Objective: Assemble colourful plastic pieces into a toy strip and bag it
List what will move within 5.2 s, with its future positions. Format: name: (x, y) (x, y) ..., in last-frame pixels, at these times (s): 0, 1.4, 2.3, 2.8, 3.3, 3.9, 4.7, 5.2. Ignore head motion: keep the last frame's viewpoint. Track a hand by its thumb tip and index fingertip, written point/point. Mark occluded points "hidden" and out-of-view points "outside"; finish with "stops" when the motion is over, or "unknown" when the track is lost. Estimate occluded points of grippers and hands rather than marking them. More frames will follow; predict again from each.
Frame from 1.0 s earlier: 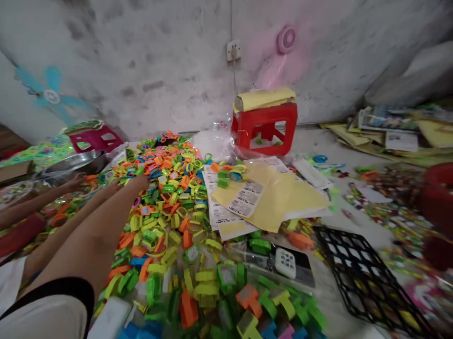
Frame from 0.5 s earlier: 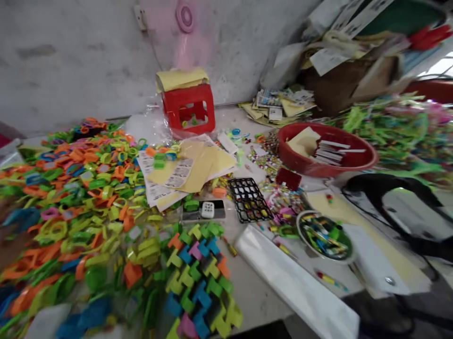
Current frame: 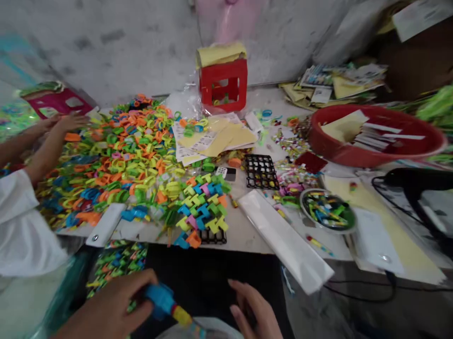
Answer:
blue toy watch: (163, 301) (181, 242) (181, 242) (181, 242) (181, 242) hidden hidden hidden
orange toy watch: hidden hidden hidden (111, 289) (187, 264) (230, 251) (193, 243) (198, 237)
left hand: (145, 296)/(151, 287) (163, 229)/(163, 226) (157, 185)/(156, 181) (115, 265)/(121, 248) outside (191, 253)/(191, 236) (200, 244)/(200, 232) (199, 238)/(198, 233)
right hand: (228, 308)/(224, 280) (233, 233)/(242, 226) (224, 273)/(220, 270) unknown

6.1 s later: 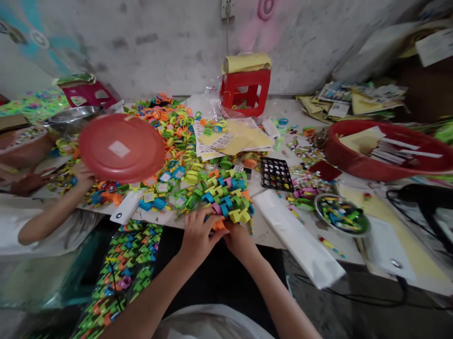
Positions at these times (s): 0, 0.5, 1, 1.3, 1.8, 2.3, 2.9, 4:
black tray of colourful toy watches: (225, 198) (228, 198) (226, 199) (227, 191) (229, 191) (226, 187) (223, 200) (225, 190)
blue toy watch: hidden hidden hidden hidden hidden hidden (260, 209) (242, 240)
left hand: (226, 228)/(222, 217) (222, 222)/(217, 218) (221, 224)/(218, 211) (234, 220)/(240, 207) (237, 217)/(237, 209) (243, 216)/(247, 203) (207, 223)/(205, 196) (232, 217)/(244, 207)
right hand: (225, 230)/(219, 226) (223, 229)/(218, 228) (237, 232)/(234, 233) (238, 221)/(238, 216) (238, 220)/(235, 221) (239, 219)/(233, 219) (255, 225)/(255, 223) (226, 231)/(222, 232)

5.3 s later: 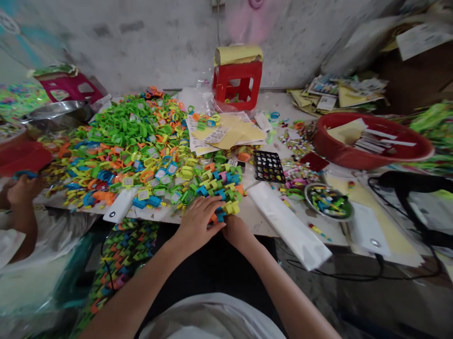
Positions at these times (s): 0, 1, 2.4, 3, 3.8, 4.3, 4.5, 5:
green toy watch: hidden hidden (249, 263) (246, 233) (231, 215) (231, 218) hidden hidden
left hand: (223, 221)/(227, 204) (178, 201)/(174, 193) (251, 271)/(253, 243) (228, 225)/(230, 218) (234, 219)/(236, 202) (195, 199)/(194, 184) (199, 190)/(201, 179) (197, 166)/(201, 160)
right hand: (222, 224)/(220, 223) (224, 243)/(219, 242) (230, 262)/(228, 262) (231, 225)/(230, 223) (231, 225)/(228, 227) (252, 209)/(251, 196) (238, 187)/(239, 177) unknown

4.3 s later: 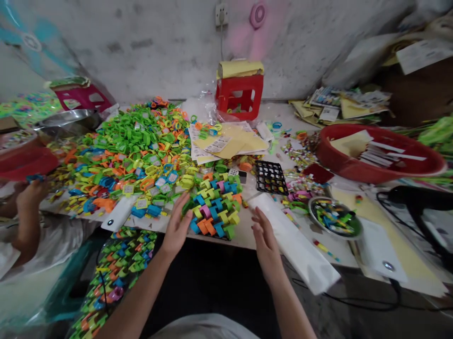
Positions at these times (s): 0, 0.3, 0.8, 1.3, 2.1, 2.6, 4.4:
black tray of colourful toy watches: (214, 205) (217, 207) (218, 205) (222, 214) stops
clear plastic bag: hidden hidden hidden hidden (296, 240) (292, 243) (354, 202)
left hand: (193, 211)/(193, 194) (198, 200)/(200, 189) (196, 175)/(201, 169) (206, 181)/(209, 178) (230, 175)/(231, 171) (234, 287)/(242, 293) (279, 226)/(285, 224)
right hand: (252, 222)/(252, 209) (237, 199)/(239, 188) unknown

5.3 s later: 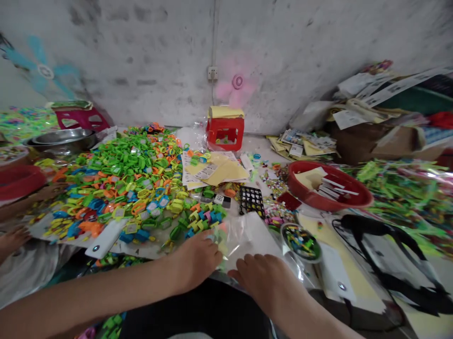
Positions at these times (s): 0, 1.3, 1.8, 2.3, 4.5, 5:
black tray of colourful toy watches: (204, 224) (208, 244) (206, 254) (204, 253) (217, 319) (214, 322)
clear plastic bag: (244, 247) (209, 200) (211, 210) (210, 208) (217, 265) (216, 274)
left hand: (218, 259)/(221, 270) (192, 202)/(189, 188) (185, 224)/(184, 214) (191, 229)/(193, 227) (197, 265)/(201, 280) (199, 289)/(207, 300)
right hand: (236, 270)/(242, 273) (223, 203)/(227, 210) (228, 230)/(232, 239) (220, 235)/(219, 232) unknown

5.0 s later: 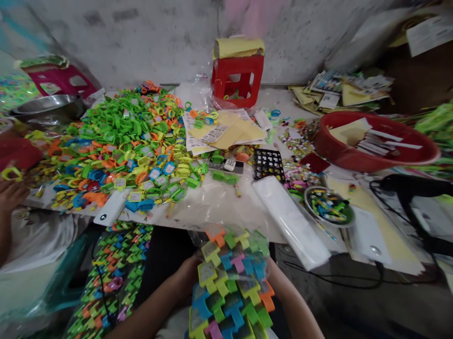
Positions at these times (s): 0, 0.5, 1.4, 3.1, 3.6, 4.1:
black tray of colourful toy watches: (230, 287) (226, 284) (226, 286) (221, 283) (223, 198) (206, 211)
clear plastic bag: (230, 240) (226, 243) (226, 265) (221, 289) (225, 191) (206, 234)
left hand: (212, 255)/(221, 265) (212, 257)/(226, 267) (206, 275)/(202, 251) (161, 335)/outside (185, 125)/(179, 122) (178, 236)/(180, 240)
right hand: (242, 258)/(241, 255) (242, 263)/(235, 263) (249, 294)/(242, 269) outside (300, 88)/(305, 123) (230, 263)/(220, 250)

